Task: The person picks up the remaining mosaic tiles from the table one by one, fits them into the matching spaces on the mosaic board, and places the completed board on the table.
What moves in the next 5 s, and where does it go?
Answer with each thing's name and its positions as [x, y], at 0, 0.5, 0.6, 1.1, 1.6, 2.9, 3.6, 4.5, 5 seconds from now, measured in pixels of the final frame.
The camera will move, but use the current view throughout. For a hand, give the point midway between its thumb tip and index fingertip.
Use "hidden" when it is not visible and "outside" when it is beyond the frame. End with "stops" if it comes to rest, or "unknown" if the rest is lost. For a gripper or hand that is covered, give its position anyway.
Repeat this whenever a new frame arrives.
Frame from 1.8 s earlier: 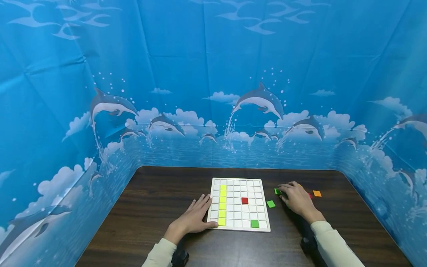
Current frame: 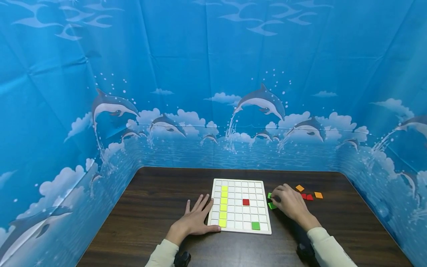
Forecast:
green square mosaic tile: [270, 196] [259, 201] [258, 201] [249, 204] [242, 206] [238, 209] stops
right hand: [268, 200] [256, 205] [254, 206] [247, 209] [239, 210] [235, 214] [236, 215] [255, 205] [270, 206]

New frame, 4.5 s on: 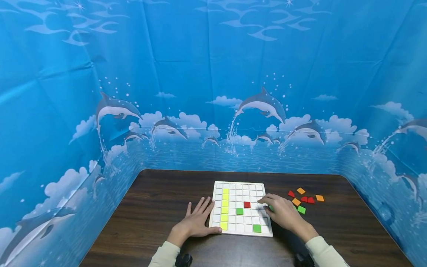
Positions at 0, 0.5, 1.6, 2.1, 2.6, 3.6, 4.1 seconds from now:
green square mosaic tile: [272, 208] [272, 208] [274, 210] [273, 209] [269, 208] [258, 208] [247, 212]
right hand: [256, 207] [271, 208] [269, 213] [267, 211] [265, 210] [253, 212] [243, 216]

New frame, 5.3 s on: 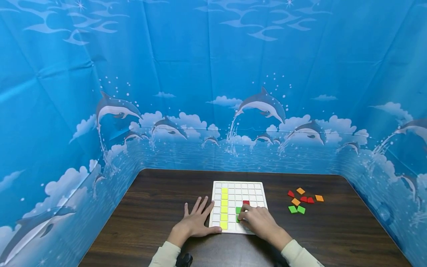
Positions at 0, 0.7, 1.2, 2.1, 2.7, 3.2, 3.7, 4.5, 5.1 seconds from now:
green square mosaic tile: [301, 210] [301, 210] [301, 210] [301, 210] [301, 210] [301, 209] [301, 210] [294, 206] [280, 209]
right hand: [235, 222] [235, 223] [242, 219] [287, 210] [295, 214] [296, 213] [296, 214] [289, 212] [276, 213]

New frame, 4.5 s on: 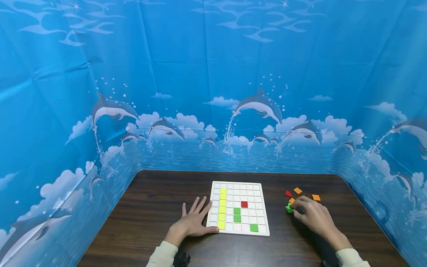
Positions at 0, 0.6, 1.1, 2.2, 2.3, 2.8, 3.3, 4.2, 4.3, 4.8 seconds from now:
green square mosaic tile: [291, 206] [277, 209] [264, 212] [245, 224] [245, 225] stops
right hand: [287, 211] [274, 213] [260, 216] [241, 227] [241, 228] [240, 231] [241, 232] [250, 227] [253, 226] [275, 214]

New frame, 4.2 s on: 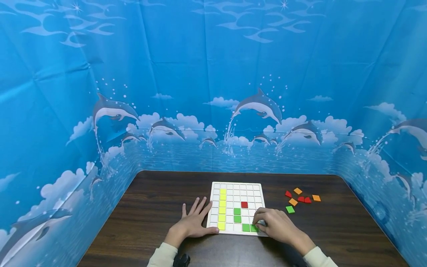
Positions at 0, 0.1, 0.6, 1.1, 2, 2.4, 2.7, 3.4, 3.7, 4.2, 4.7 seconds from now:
green square mosaic tile: [290, 209] [290, 209] [290, 209] [290, 209] [289, 210] [288, 211] [288, 210] [284, 210] [280, 210] [275, 211] [266, 214]
right hand: [250, 227] [253, 226] [275, 215] [285, 212] [284, 214] [284, 215] [284, 215] [281, 215] [277, 214] [271, 215] [262, 218]

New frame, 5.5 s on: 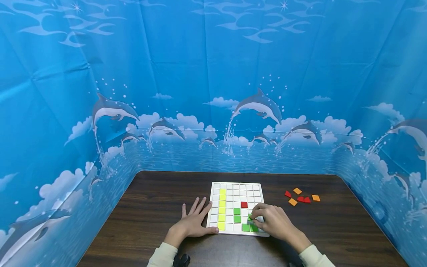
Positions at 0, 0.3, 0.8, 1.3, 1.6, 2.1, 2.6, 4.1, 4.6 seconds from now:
green square mosaic tile: [251, 217] [245, 220] [238, 226] stops
right hand: [247, 221] [240, 224] [234, 230] [232, 233] [233, 234] [234, 233] [241, 224] [298, 200] [303, 202]

